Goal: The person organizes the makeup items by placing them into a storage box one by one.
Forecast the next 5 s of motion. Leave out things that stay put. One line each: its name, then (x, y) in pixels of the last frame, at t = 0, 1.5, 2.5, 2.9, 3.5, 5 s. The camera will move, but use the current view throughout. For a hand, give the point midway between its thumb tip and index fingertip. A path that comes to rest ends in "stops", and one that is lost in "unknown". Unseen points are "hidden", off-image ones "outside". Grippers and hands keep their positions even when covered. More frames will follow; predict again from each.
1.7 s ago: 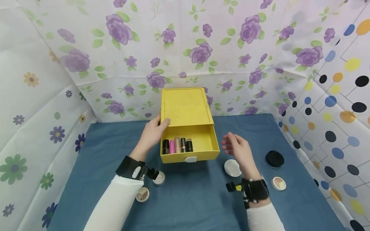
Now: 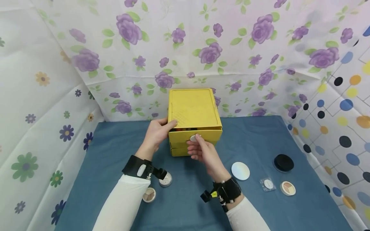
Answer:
yellow lower drawer: (182, 147) (192, 144) (196, 157) stops
right hand: (190, 139) (189, 146) (191, 169) (192, 171) (198, 179) (279, 184)

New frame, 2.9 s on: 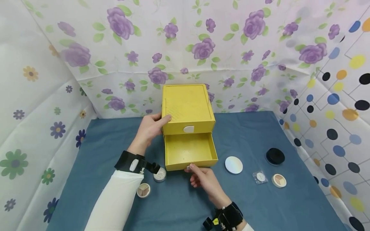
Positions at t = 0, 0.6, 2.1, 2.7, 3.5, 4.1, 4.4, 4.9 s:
round cream concealer compact: (279, 180) (279, 180) (279, 179) (274, 173) (220, 147) (201, 149) (201, 152) (204, 156)
right hand: (186, 167) (192, 174) (271, 178) (267, 169) (212, 147) (195, 150) (198, 150) (200, 154)

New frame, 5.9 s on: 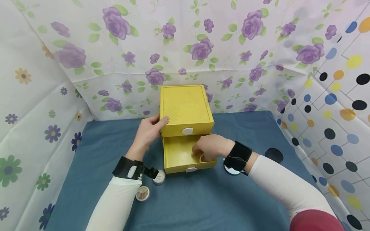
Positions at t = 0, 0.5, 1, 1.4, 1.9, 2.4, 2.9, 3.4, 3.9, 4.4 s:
clear square eyeshadow case: (259, 176) (259, 176) (259, 176) (259, 176) (258, 176) (259, 176) (259, 176) (260, 176) (253, 169) (233, 156)
right hand: (199, 157) (194, 148) (206, 141) (226, 143) (254, 168) (253, 173) (253, 175) (253, 174) (245, 167) (226, 155)

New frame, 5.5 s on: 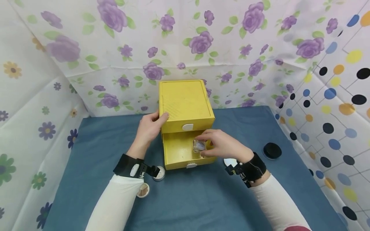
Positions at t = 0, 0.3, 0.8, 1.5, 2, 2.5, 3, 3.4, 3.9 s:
clear square eyeshadow case: (199, 146) (194, 148) (192, 152) (192, 156) stops
right hand: (195, 146) (189, 148) (186, 153) (189, 152) (187, 149) (201, 120) (207, 110) stops

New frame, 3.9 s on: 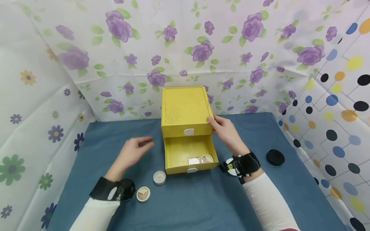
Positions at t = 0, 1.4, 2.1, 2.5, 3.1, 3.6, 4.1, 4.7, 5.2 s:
small clear round powder jar: (160, 178) (155, 170) (148, 158) (157, 152) (176, 153) (180, 156) (182, 158) stops
left hand: (153, 139) (157, 170) (153, 157) (162, 151) (178, 154) (182, 156) stops

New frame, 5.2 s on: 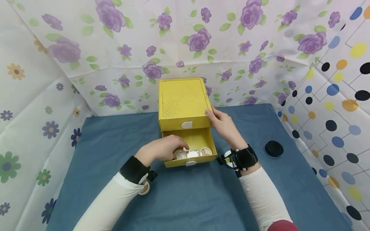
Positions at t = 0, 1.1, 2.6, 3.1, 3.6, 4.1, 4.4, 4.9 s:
left hand: (181, 151) (181, 149) (145, 167) (148, 184) (147, 188) (148, 187) (149, 185) (149, 184)

